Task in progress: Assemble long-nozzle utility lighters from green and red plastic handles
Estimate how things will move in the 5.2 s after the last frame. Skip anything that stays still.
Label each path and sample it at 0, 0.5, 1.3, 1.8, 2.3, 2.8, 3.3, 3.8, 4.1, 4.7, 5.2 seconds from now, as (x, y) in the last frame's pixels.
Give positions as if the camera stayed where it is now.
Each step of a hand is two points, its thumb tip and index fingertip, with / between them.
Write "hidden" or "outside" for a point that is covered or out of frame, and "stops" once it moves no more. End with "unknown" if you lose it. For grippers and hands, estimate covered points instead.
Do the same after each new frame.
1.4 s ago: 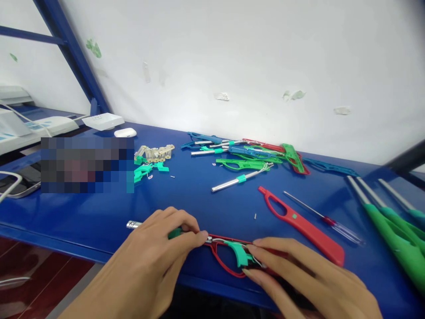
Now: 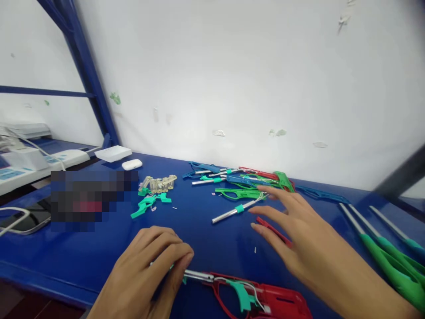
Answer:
small clear plastic gas tank: hidden hidden (162, 159) (125, 163) (179, 186) (201, 197) (201, 199) (200, 197) (204, 200) stops
tiny pale valve lever: (153, 209) (153, 209) (153, 209) (178, 198) (211, 183) (216, 192) (213, 193) (213, 193) (213, 193) (214, 192) hidden
left hand: (179, 253)/(194, 258) (159, 176)/(158, 176) (160, 160)/(154, 162) (130, 149)/(132, 145) (186, 183)/(195, 177) (211, 199)/(211, 185) (211, 199)/(211, 191) (213, 198)/(212, 189) (213, 203)/(215, 191) (216, 199)/(218, 190) (216, 200)/(217, 191)
right hand: (258, 221)/(251, 209) (202, 187)/(196, 175) (169, 208)/(169, 194) unknown

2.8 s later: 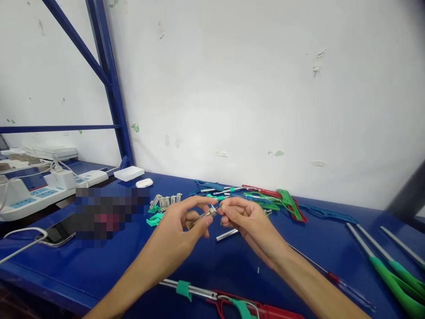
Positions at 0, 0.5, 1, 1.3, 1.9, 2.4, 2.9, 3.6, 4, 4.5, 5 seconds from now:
small clear plastic gas tank: (207, 214) (207, 215) (206, 213) (210, 216) (211, 216) (212, 216) (212, 216) (213, 219) (212, 220) (214, 220) (211, 212)
left hand: (215, 215)/(216, 203) (215, 216)/(216, 208) (217, 214)/(216, 207) (217, 219)/(219, 208) (219, 215)/(222, 207) (219, 216)/(221, 208) (220, 216)/(221, 208) (221, 221)/(224, 213) (220, 219)/(223, 210) (222, 221)/(225, 213) (217, 213)/(218, 205)

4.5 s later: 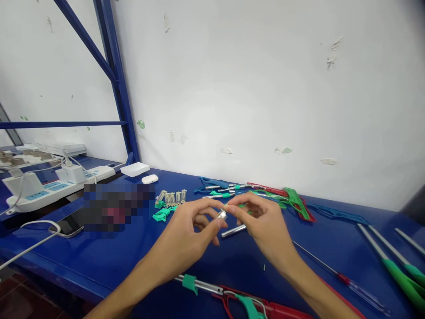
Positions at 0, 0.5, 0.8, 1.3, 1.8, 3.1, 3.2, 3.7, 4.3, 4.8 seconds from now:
small clear plastic gas tank: (220, 216) (217, 208) (218, 208) (220, 213) (223, 215) (225, 215) (226, 216) (226, 218) (225, 210) (222, 207)
left hand: (228, 217)/(231, 209) (223, 209)/(224, 201) (224, 209)/(224, 200) (229, 214)/(228, 201) (232, 217)/(230, 203) (239, 218)/(235, 204) (240, 219)/(235, 204) (242, 219)/(236, 207) (235, 212)/(232, 197) (230, 209)/(230, 198)
right hand: (225, 205)/(227, 208) (229, 201)/(228, 206) (232, 203)/(227, 208) (237, 206)/(230, 210) (239, 205)/(233, 212) (240, 208)/(233, 215) (241, 208)/(233, 215) (241, 208)/(233, 217) (234, 205)/(229, 206) (239, 205)/(224, 203)

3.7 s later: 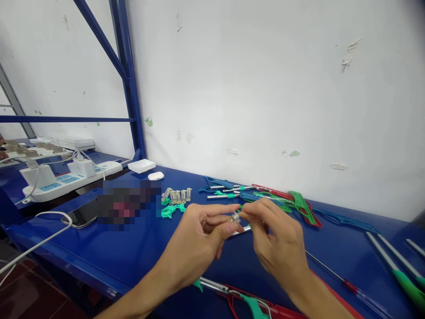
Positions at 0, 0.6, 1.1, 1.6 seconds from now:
small clear plastic gas tank: (233, 218) (233, 210) (229, 207) (227, 205)
left hand: (251, 221)/(242, 208) (243, 213)/(239, 198) (238, 210)/(237, 199) (236, 207)/(234, 197)
right hand: (248, 210)/(240, 217) (242, 206)/(236, 207) (247, 207)/(232, 204) (242, 216)/(229, 201)

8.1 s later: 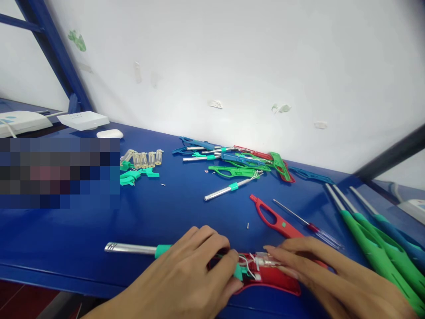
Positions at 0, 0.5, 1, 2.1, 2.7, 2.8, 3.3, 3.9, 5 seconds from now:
open red lighter body with metal nozzle and green trigger: (239, 269) (240, 268) (253, 271) (266, 274) (253, 269) (251, 269) (250, 275) (248, 275) (248, 279)
small clear plastic gas tank: hidden hidden (271, 260) (276, 260) (281, 256) (285, 255) (277, 260) (275, 260) (271, 260)
tiny pale valve lever: hidden hidden (260, 261) hidden (267, 250) (270, 247) (259, 255) (258, 254) (255, 256)
left hand: (238, 276)/(238, 267) (238, 271)/(238, 264) (241, 266)/(247, 269) (249, 259)/(251, 265) (240, 246)/(252, 256) (239, 246)/(256, 250) (247, 252)/(260, 258) (247, 253)/(261, 264) (247, 253)/(262, 260)

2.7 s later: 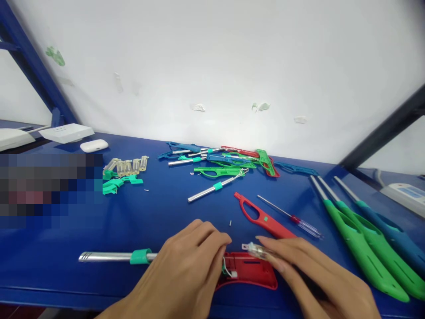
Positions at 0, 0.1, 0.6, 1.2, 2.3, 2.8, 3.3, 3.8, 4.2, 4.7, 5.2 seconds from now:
open red lighter body with metal nozzle and green trigger: (229, 266) (228, 266) (223, 272) (221, 272) (221, 276) (222, 277) (221, 278) (222, 279) (222, 280) (226, 277) (225, 282)
small clear plastic gas tank: (258, 251) (261, 249) (253, 255) (251, 255) (249, 256) (249, 256) (248, 257) (248, 257) (247, 258) (254, 254) (252, 259)
tiny pale valve lever: (246, 246) (247, 243) (236, 252) (236, 251) (234, 253) (235, 253) (234, 254) (234, 255) (233, 255) (239, 252) (237, 257)
left hand: (216, 245)/(230, 253) (217, 245)/(234, 247) (220, 249)/(234, 254) (220, 251)/(235, 260) (222, 251)/(236, 256) (219, 249)/(233, 256) (223, 250)/(235, 258) (221, 250)/(234, 264) (220, 250)/(235, 261) (225, 253)/(238, 260) (224, 256)/(234, 271)
right hand: (279, 260)/(261, 245) (279, 257)/(265, 246) (259, 247)/(252, 251) (262, 250)/(252, 251) (268, 256)/(249, 253) (267, 255)/(251, 252) (267, 258)/(253, 257) (266, 263)/(250, 256) (267, 263)/(250, 259) (269, 254)/(255, 251) (270, 259)/(255, 256)

